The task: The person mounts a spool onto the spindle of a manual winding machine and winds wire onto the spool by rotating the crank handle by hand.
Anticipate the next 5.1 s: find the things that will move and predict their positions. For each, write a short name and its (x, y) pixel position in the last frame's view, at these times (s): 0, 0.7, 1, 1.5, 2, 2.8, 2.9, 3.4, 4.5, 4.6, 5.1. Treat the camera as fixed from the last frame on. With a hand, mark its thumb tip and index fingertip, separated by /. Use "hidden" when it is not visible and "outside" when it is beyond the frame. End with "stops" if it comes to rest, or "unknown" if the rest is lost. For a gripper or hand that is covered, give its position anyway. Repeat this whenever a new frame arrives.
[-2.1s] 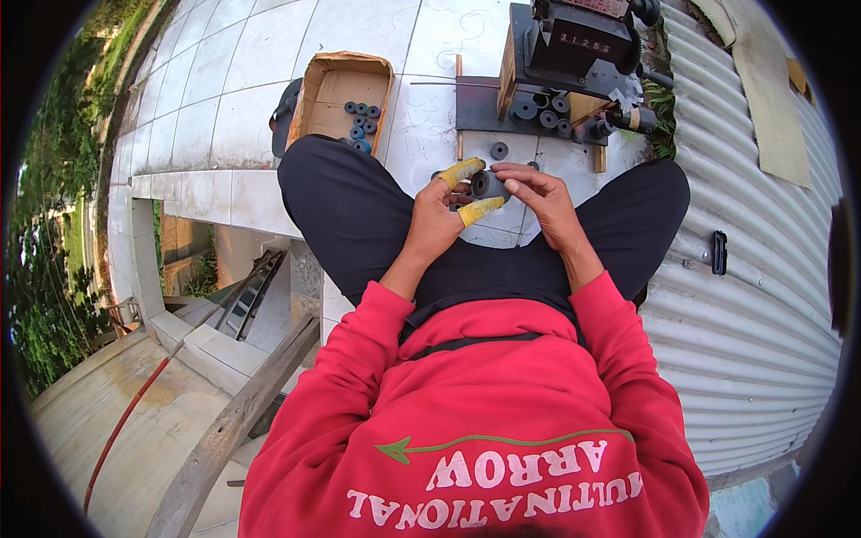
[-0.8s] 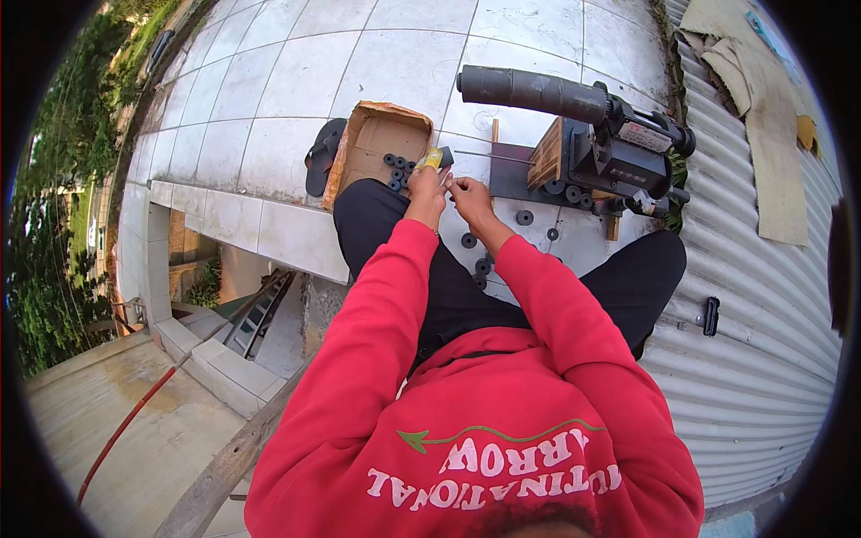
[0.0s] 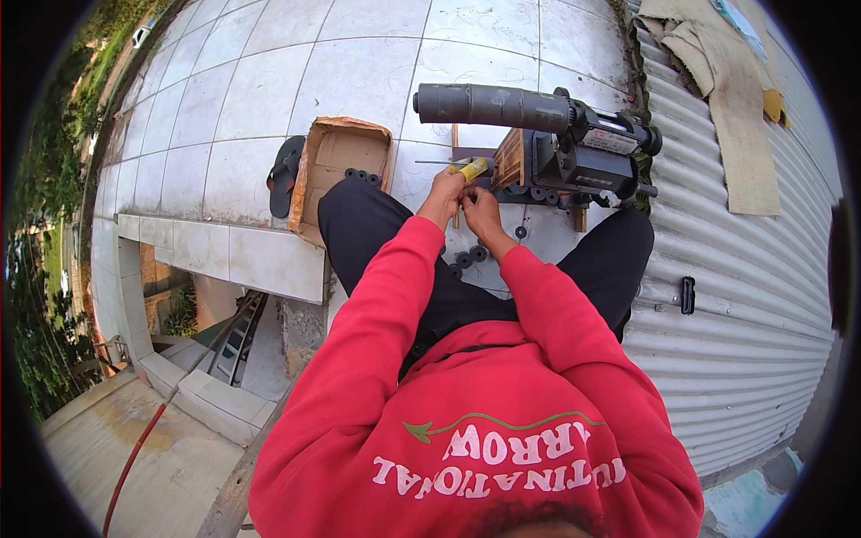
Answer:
left hand: (464, 174)/(468, 165) (494, 243)/(501, 216) (507, 227)/(508, 195) (504, 207)/(495, 172) (507, 211)/(501, 183) (513, 215)/(504, 185) (512, 215)/(502, 180) (512, 214)/(499, 177) (530, 145)/(508, 104) (529, 142)/(504, 100) (541, 132)/(509, 81)
right hand: (460, 194)/(462, 195) (513, 235)/(514, 224) (534, 214)/(537, 202) (545, 125)/(553, 91) (552, 128)/(556, 105) (563, 108)/(552, 97) (559, 106)/(547, 95) (562, 117)/(553, 106) (560, 112)/(564, 109) (559, 109)/(557, 101) (559, 99)/(550, 86)

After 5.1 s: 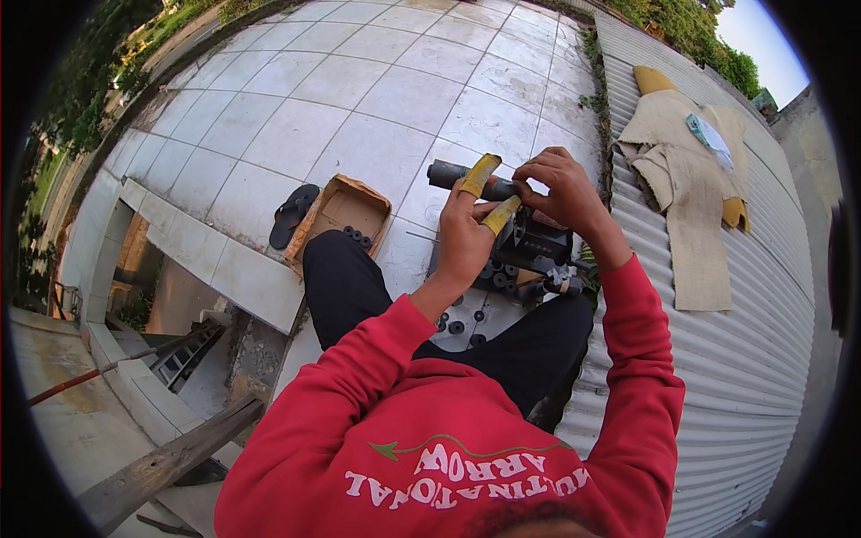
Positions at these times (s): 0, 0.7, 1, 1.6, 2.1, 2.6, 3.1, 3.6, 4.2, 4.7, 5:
right hand: (525, 189)/(519, 179) (524, 187)/(516, 181) (525, 187)/(517, 180) (523, 187)/(519, 183) (531, 186)/(520, 175) (532, 203)/(519, 189) (537, 210)/(511, 183) (539, 208)/(514, 185) (614, 237)/(624, 212) (567, 276)/(568, 255) (573, 271)/(574, 254)

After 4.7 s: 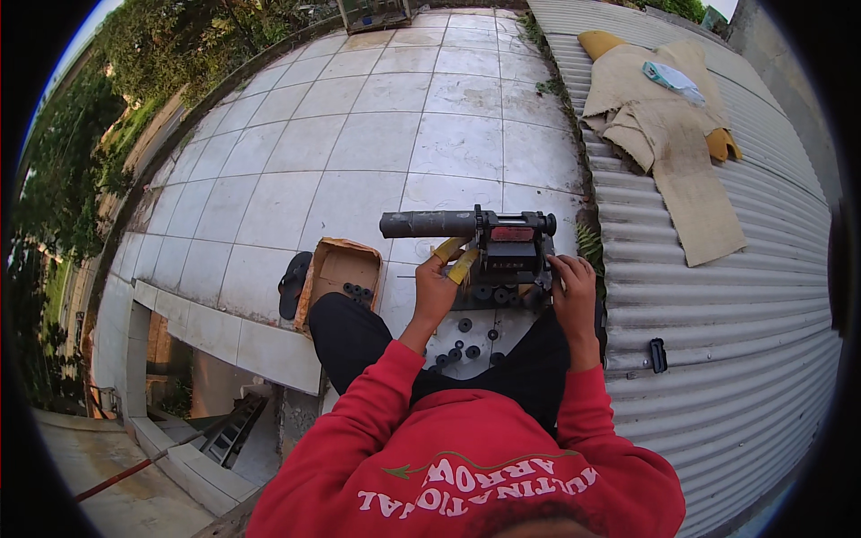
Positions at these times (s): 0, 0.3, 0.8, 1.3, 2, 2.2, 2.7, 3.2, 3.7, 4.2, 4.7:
black crank handle: (554, 262) (556, 260) (563, 239) (554, 219) (565, 255) (567, 223) (555, 242) (567, 253) (560, 212) (557, 242) (557, 261)
left hand: (469, 263)/(465, 243) (460, 270)/(463, 255) (462, 272)/(465, 258) (466, 271)/(468, 257) (473, 275)/(473, 262) (473, 275)/(473, 261) (471, 274)/(473, 260) (468, 276)/(472, 263) (466, 277)/(470, 267) stops
right hand: (557, 277)/(552, 256) (561, 271)/(555, 255) (568, 246)/(564, 227) (552, 219)/(547, 203) (566, 261)/(568, 248) (567, 227)/(565, 211) (551, 251)/(550, 236) (566, 257)/(567, 243) (557, 213)/(556, 198) (550, 243)/(551, 230) (553, 265)/(553, 250)

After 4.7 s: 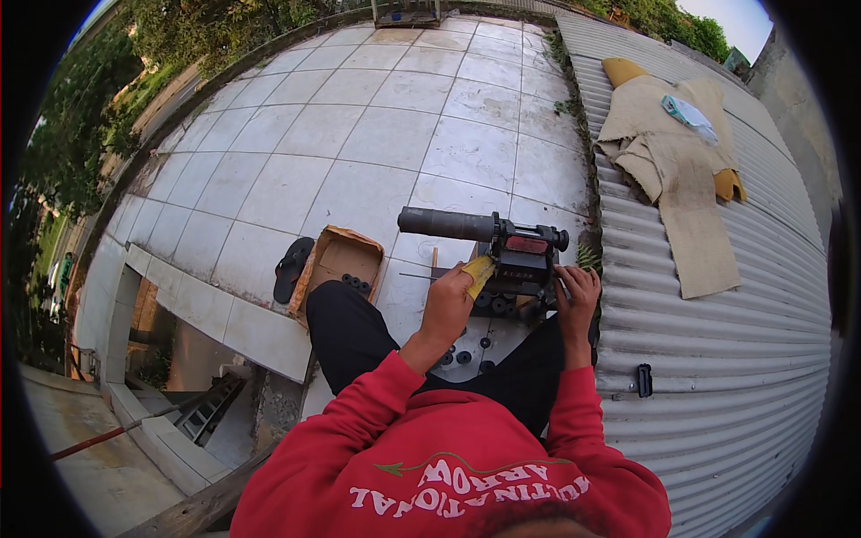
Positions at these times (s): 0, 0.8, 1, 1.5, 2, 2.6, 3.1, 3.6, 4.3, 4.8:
black crank handle: (561, 277) (573, 275) (580, 253) (568, 240) (565, 285) (568, 238) (566, 283) (574, 229) (574, 276) (569, 246)
right hand: (556, 281)/(558, 266) (571, 279)/(574, 266) (579, 261)/(580, 245) (563, 242)/(562, 225) (562, 289)/(564, 274) (564, 242)/(564, 224) (564, 289)/(566, 274) (572, 234)/(573, 217) (572, 283)/(578, 267) (563, 246)/(566, 232)

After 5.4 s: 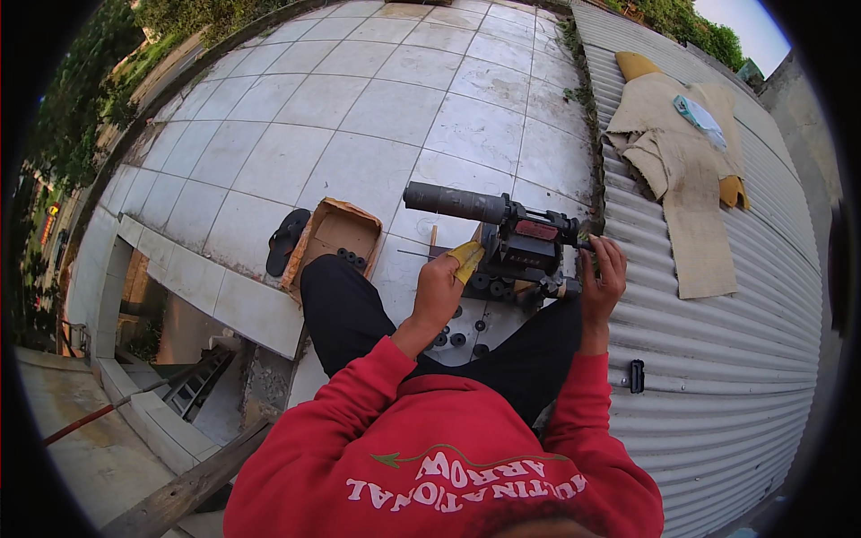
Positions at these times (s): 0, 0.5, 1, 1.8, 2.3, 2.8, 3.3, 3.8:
black crank handle: (588, 243) (568, 247) (591, 231) (571, 272) (590, 221) (569, 247) hidden hidden
left hand: (461, 270)/(466, 260) (462, 268)/(467, 256) (458, 267)/(462, 252) (456, 267)/(460, 252) (458, 268)/(460, 254) (455, 269)/(460, 259) (454, 279)/(460, 271) (436, 325)/(435, 297)
right hand: (585, 252)/(592, 236) (560, 252)/(567, 239) (586, 239)/(593, 223) (566, 276)/(574, 263) (584, 228)/(592, 211) (563, 250)/(570, 236) (538, 301)/(539, 286) (459, 301)/(452, 288)

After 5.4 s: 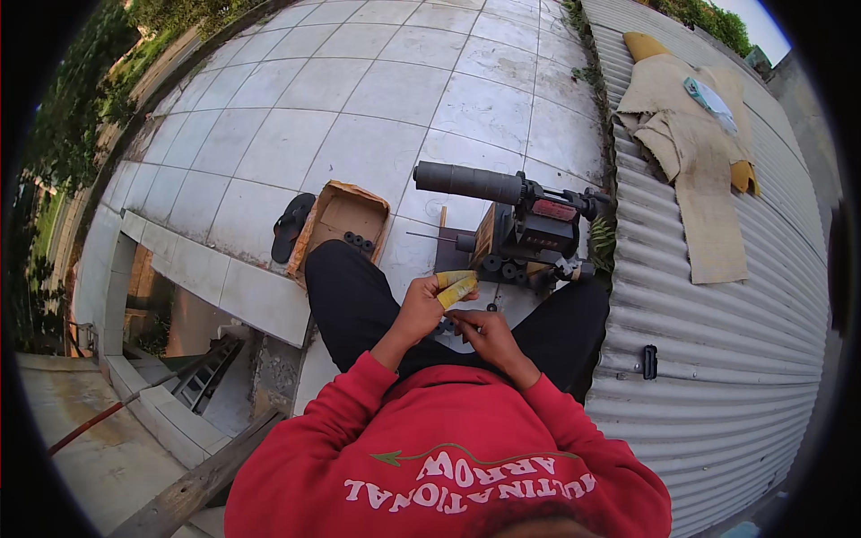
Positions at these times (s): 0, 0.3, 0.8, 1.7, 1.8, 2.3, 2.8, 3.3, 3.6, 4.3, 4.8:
black crank handle: (604, 198) (604, 198) (601, 195) (602, 199) (604, 204) (612, 249) (612, 249) (612, 249) (612, 249) (612, 249) (587, 257)
left hand: (465, 292)/(473, 279) (455, 297)/(464, 287) (457, 300)/(467, 291) (459, 295)/(468, 289) (448, 310)/(452, 309) (437, 321)/(436, 296) (467, 298)/(475, 286) (456, 326)/(464, 320) (439, 327)/(445, 313) (463, 299)/(472, 289) (461, 300)/(470, 291)
right hand: (460, 321)/(450, 308) (570, 284)/(567, 269) (601, 200)/(600, 180) (600, 203)/(599, 186) (611, 217)/(616, 198) (469, 301)/(461, 286) (456, 340)/(446, 330) (483, 294)/(477, 278) (466, 302)/(456, 292) (551, 299)/(545, 299) (586, 258)/(587, 240)

